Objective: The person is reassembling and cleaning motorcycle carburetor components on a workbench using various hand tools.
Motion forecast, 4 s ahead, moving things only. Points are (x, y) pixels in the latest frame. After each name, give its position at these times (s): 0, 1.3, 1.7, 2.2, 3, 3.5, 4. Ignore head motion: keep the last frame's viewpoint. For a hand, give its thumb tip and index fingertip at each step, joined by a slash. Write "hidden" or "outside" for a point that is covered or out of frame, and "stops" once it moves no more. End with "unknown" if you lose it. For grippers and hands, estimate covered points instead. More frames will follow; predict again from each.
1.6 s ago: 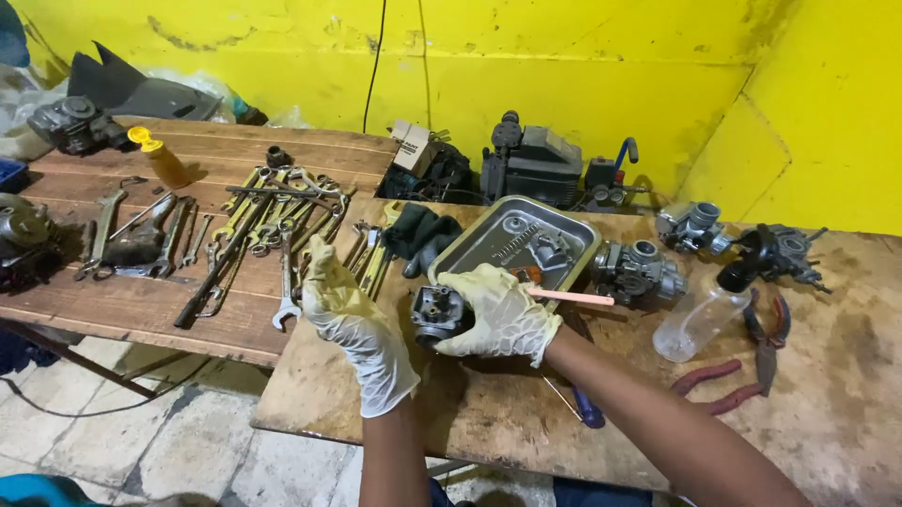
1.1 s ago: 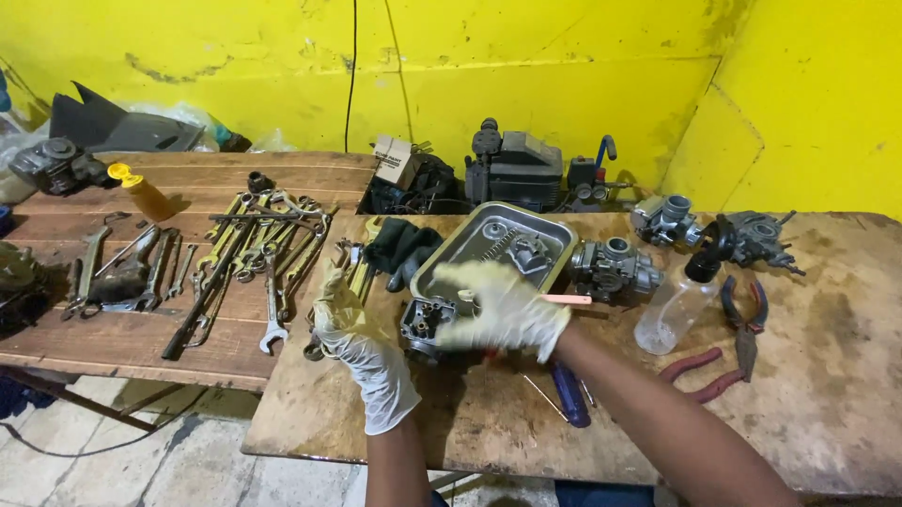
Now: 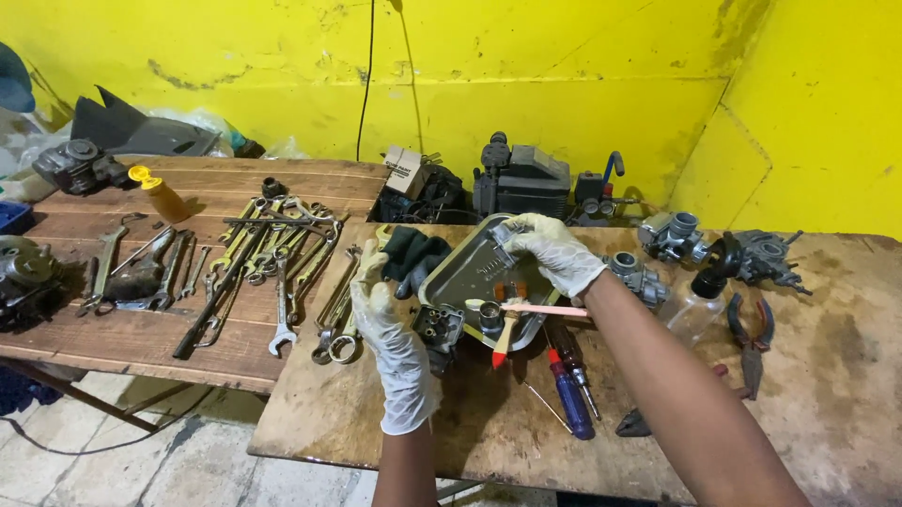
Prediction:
square metal carburetor float bowl: (507, 238) (499, 258) (498, 264) (503, 263) (518, 257) stops
left hand: (417, 277)/(377, 258) (497, 271)/(493, 245) (497, 271)/(491, 265) (498, 285)/(484, 259) (526, 289)/(512, 287) (537, 277)/(490, 226) (551, 266)/(504, 232)
right hand: (502, 247)/(499, 225) (507, 258)/(488, 227) (508, 256)/(492, 225) (513, 256)/(498, 224) (534, 252)/(526, 228) (543, 252)/(518, 227) (536, 253)/(527, 242)

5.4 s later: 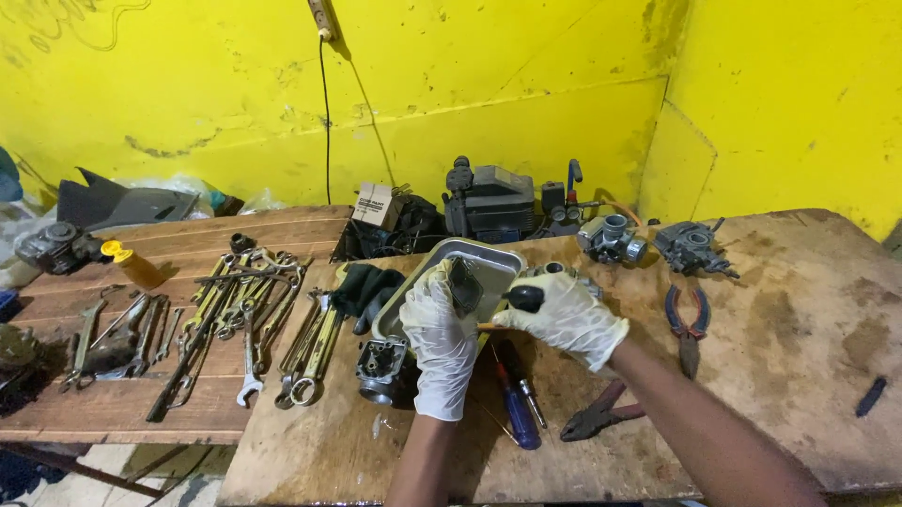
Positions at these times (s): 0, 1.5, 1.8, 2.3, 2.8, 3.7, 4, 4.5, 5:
square metal carburetor float bowl: (459, 286) (455, 270) (450, 266) (457, 263) (464, 264) (470, 266) (463, 264) (458, 263) (463, 271)
clear spray bottle with black trigger: (547, 313) (550, 310) (570, 321) (589, 334) (551, 319) (546, 309) (539, 303) (553, 316) (565, 313)
left hand: (467, 309)/(442, 269) (457, 297)/(452, 244) (445, 287)/(451, 236) (447, 298)/(456, 233) (452, 300)/(463, 238) (462, 276)/(479, 235) (471, 281)/(469, 240) (459, 274)/(463, 240) (464, 278)/(469, 263)
right hand: (491, 315)/(517, 317) (484, 296)/(503, 275) (497, 301)/(507, 282) (531, 352)/(525, 300) (499, 311)/(514, 295) (487, 290)/(504, 275) (486, 285)/(498, 273) (487, 283)/(490, 265) (485, 277)/(496, 270)

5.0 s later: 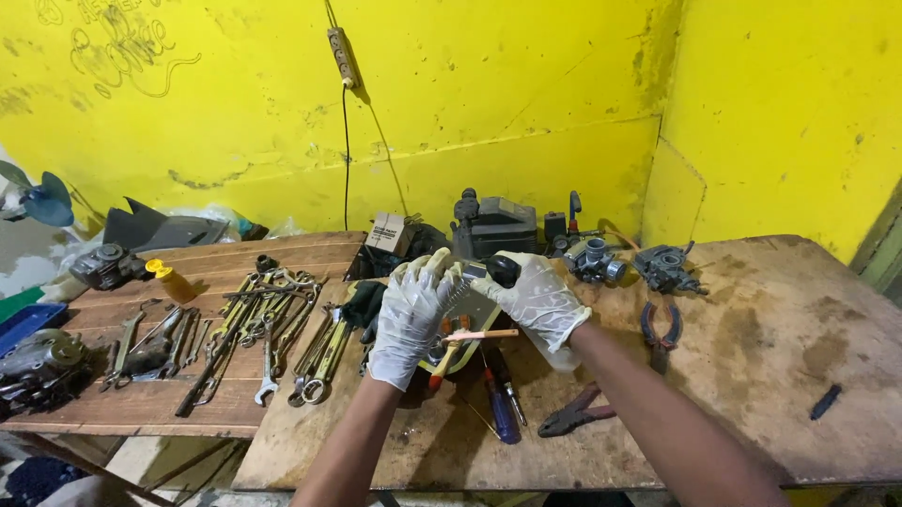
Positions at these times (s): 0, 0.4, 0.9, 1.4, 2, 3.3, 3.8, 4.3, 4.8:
square metal carburetor float bowl: (451, 280) (449, 285) (451, 286) (456, 287) (440, 281) (440, 266) stops
clear spray bottle with black trigger: (533, 314) (533, 316) (526, 313) (527, 312) (542, 318) (524, 306) (516, 307) (520, 307) (512, 316)
left hand: (452, 286)/(455, 273) (454, 295)/(459, 282) (456, 291)/(458, 286) (472, 291)/(463, 262) (456, 292)/(441, 264) (449, 261)/(446, 264) (449, 258)/(446, 259) (446, 261)/(444, 263) (425, 256)/(435, 265)
right hand: (467, 284)/(477, 278) (470, 289)/(481, 283) (463, 302)/(480, 294) (469, 313)/(485, 298) (469, 302)/(481, 277) (469, 301)/(486, 290) (457, 299)/(474, 278) (469, 297)/(486, 284) (463, 305)/(477, 291)

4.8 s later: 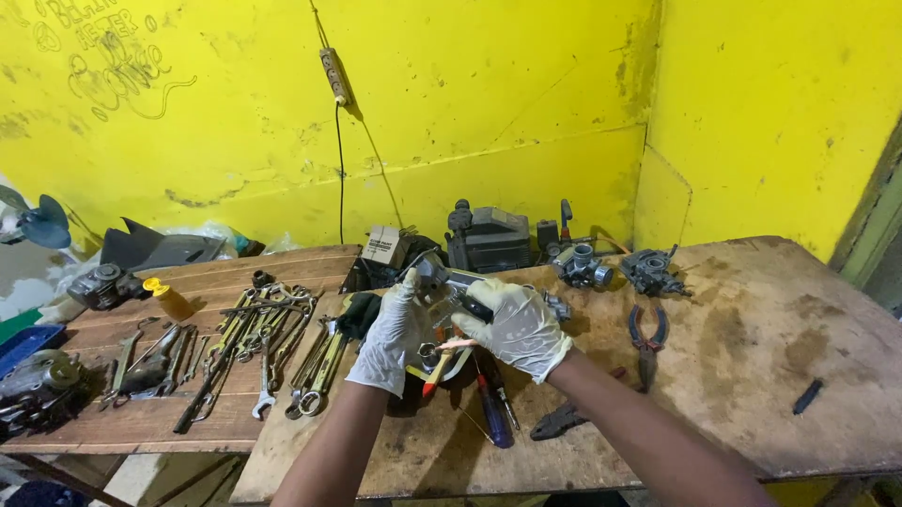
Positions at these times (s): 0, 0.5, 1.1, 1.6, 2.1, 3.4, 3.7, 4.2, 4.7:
square metal carburetor float bowl: (428, 277) (426, 276) (413, 267) (415, 267) (415, 266) (434, 269) (434, 267) (436, 264) (417, 255)
left hand: (417, 267)/(428, 275) (414, 264)/(428, 270) (443, 268)/(415, 267) (447, 267)/(419, 265) (450, 267)/(421, 266) (425, 253)/(438, 264) (424, 250)/(442, 259) (414, 246)/(438, 255) (387, 245)/(418, 253)
right hand: (454, 313)/(468, 299) (435, 320)/(447, 306) (439, 312)/(454, 293) (445, 314)/(458, 296) (449, 313)/(465, 300) (436, 312)/(452, 302) (440, 312)/(456, 304) (437, 314)/(450, 291) (445, 308)/(450, 288)

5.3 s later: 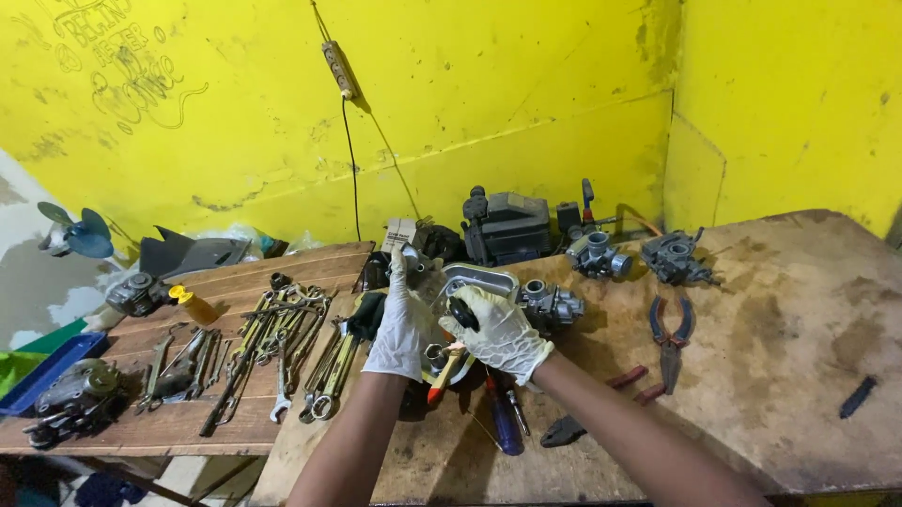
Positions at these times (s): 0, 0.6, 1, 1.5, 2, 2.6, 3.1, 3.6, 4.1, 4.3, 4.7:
square metal carburetor float bowl: (421, 272) (432, 266) (436, 269) (427, 271) (432, 271) (429, 273) (436, 273) stops
left hand: (393, 252)/(417, 260) (407, 246)/(436, 257) (407, 249)/(432, 260) (400, 256)/(433, 265) (403, 255)/(442, 266) (403, 261)/(437, 270) (411, 258)/(443, 269) stops
right hand: (443, 318)/(448, 296) (450, 308)/(456, 303) (454, 310)/(470, 307) (470, 329)/(461, 308) (478, 318)/(470, 304) (473, 322)/(468, 309) (471, 323)/(462, 308) (472, 324)/(465, 308) (463, 324)/(466, 313) (451, 330)/(467, 319) (450, 317)/(462, 298)

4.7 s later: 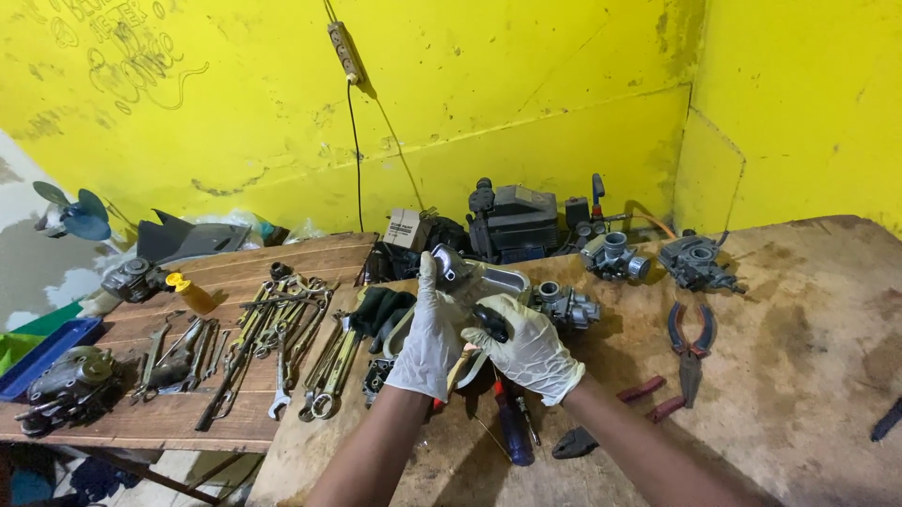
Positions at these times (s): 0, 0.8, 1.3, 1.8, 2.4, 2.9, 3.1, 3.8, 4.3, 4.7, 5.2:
square metal carburetor float bowl: (451, 270) (460, 270) (453, 264) (457, 269) (473, 269) (468, 270) (467, 267) (466, 264) (466, 268) (462, 266) (469, 272)
left hand: (423, 259)/(457, 272) (441, 253)/(468, 274) (426, 250)/(455, 265) (430, 251)/(456, 265) (454, 251)/(488, 268) (440, 251)/(481, 267) (437, 252)/(481, 264) (438, 249)/(486, 263) (434, 254)/(481, 266) (428, 253)/(476, 264) (441, 248)/(472, 257)
right hand: (462, 321)/(475, 302) (458, 334)/(475, 311) (467, 319)/(464, 307) (474, 311)/(487, 301) (473, 312)/(490, 283) (473, 309)/(481, 284) (475, 316)/(479, 294) stops

